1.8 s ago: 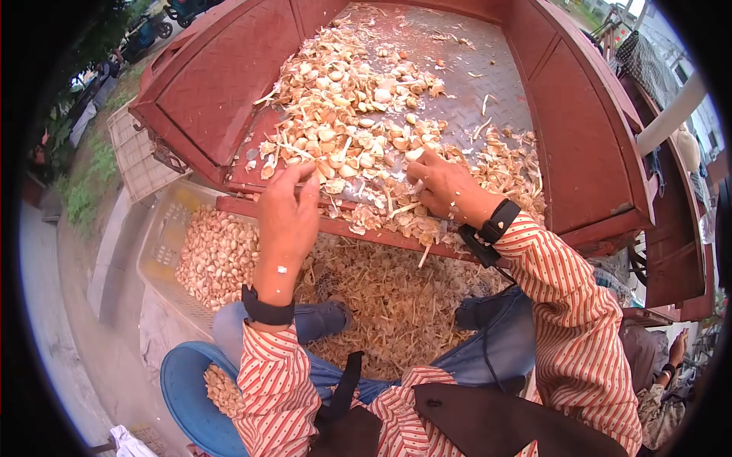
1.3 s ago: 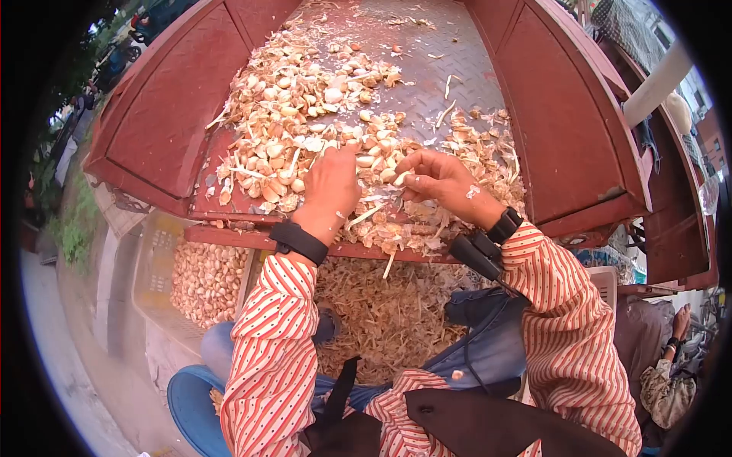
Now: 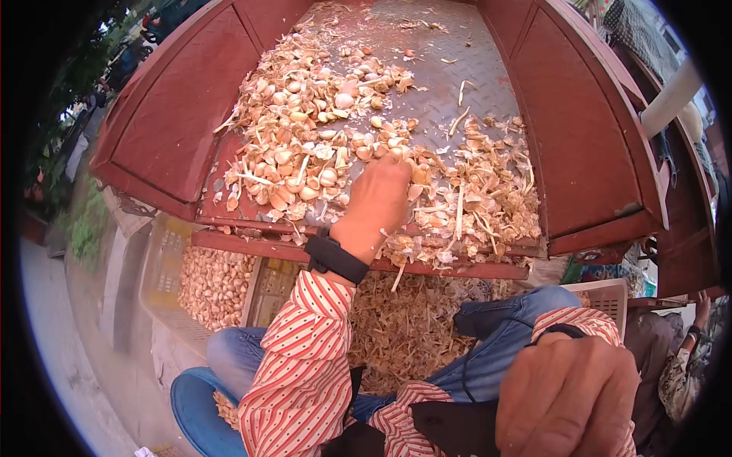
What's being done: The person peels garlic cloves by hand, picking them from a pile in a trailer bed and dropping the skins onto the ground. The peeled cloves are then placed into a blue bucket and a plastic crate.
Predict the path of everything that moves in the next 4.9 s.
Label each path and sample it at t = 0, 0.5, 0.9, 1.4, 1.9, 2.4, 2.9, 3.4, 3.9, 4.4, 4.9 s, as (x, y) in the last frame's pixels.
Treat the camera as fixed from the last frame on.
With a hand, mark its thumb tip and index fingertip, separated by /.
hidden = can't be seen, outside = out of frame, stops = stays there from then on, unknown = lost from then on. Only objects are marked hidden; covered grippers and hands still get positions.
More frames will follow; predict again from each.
small garlic clove: hidden (393, 210) (392, 230) hidden hidden hidden hidden hidden hidden hidden hidden
small garlic clove: hidden hidden hidden (420, 195) (417, 198) (401, 230) (240, 245) hidden hidden hidden hidden
slender pale garlic clove: hidden hidden hidden hidden hidden hidden hidden hidden (409, 177) (285, 243) hidden
left hand: (399, 184)/(402, 176) (379, 200)/(385, 188) (384, 231)/(383, 221) (362, 260)/(392, 255) (204, 238)/(205, 226) (402, 230)/(407, 222) (228, 249)/(241, 233) (346, 197)/(341, 186) (371, 190)/(373, 174) (271, 243)/(279, 218) (389, 163)/(387, 153)
right hand: outside (411, 218)/(421, 221) (400, 244)/(414, 236) (372, 308)/(372, 278) (429, 192)/(424, 188) (420, 221)/(422, 218) (424, 189)/(421, 181) (388, 256)/(394, 248) (432, 188)/(425, 176) (422, 187)/(417, 184) (419, 189)/(414, 182)

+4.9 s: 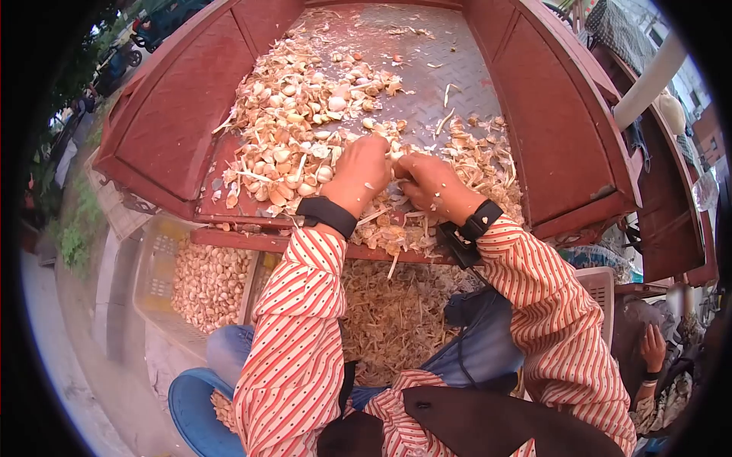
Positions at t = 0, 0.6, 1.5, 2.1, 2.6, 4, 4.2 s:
large round yellowish garlic clove: hidden (428, 202) (418, 199) (401, 212) (386, 228) (356, 242) (355, 224)
left hand: (382, 160)/(379, 151) (392, 176)/(396, 167) (209, 241)/(206, 228) (399, 214)/(399, 209) (374, 219)/(390, 218) (351, 207)/(369, 209) (344, 192)/(369, 191)
right hand: (409, 183)/(404, 177) (427, 175)/(425, 170) (425, 203)/(422, 190) (405, 223)/(402, 201) (413, 224)/(393, 209) (390, 173)/(393, 168) (359, 166)/(364, 165)

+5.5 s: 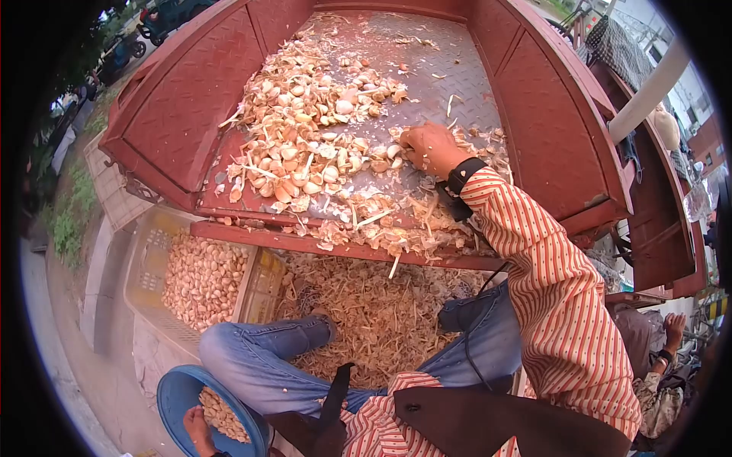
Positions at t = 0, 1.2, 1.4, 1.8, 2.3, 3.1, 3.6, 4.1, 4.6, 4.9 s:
garlic piece with papery skin: hidden hidden hidden hidden hidden hidden (338, 298) (380, 280) (395, 264) (386, 256)
left hand: (191, 401)/(193, 401) (173, 373)/(166, 367) (217, 303)/(214, 286) (399, 189)/(398, 182) (331, 309)/(333, 309) (342, 324)/(340, 320) (346, 304)/(340, 300) (385, 286)/(381, 265) (407, 266)/(396, 239) (392, 258)/(393, 235)
right hand: (410, 152)/(410, 145) (414, 190)/(413, 182) (405, 184)/(414, 184) (403, 175)/(400, 182) (390, 258)/(388, 251) (398, 281)/(395, 273) (398, 259)/(389, 247) (392, 281)/(393, 268) (401, 257)/(406, 250) (405, 228)/(411, 236)

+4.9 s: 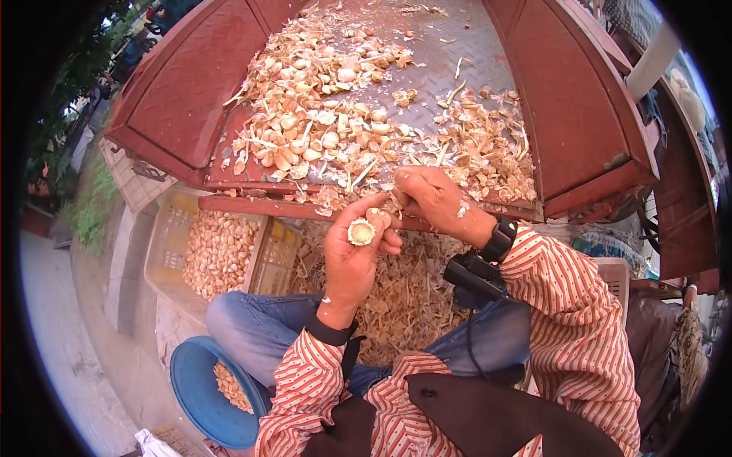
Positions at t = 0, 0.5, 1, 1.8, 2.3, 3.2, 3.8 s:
garlic piece with papery skin: (376, 218) (405, 237) hidden hidden hidden hidden hidden
left hand: (380, 220)/(384, 196) (408, 239)/(417, 238) (197, 234)/(191, 219) (337, 148)/(346, 139) (359, 171)/(351, 158) (381, 179)/(392, 173) (284, 173)/(285, 166)
right hand: (397, 189)/(406, 199) (402, 205)/(403, 198) (407, 136)/(406, 130) (386, 129)/(381, 120) (379, 180)/(368, 152) (423, 140)/(426, 130) (385, 165)/(391, 159)

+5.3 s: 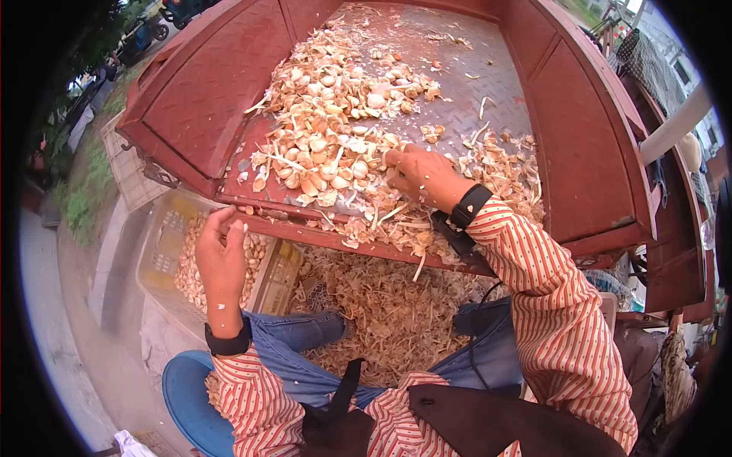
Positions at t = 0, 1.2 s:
left hand: (240, 223)/(233, 208) (174, 430)/(169, 426)
right hand: (401, 178)/(398, 164) (404, 229)/(395, 192)

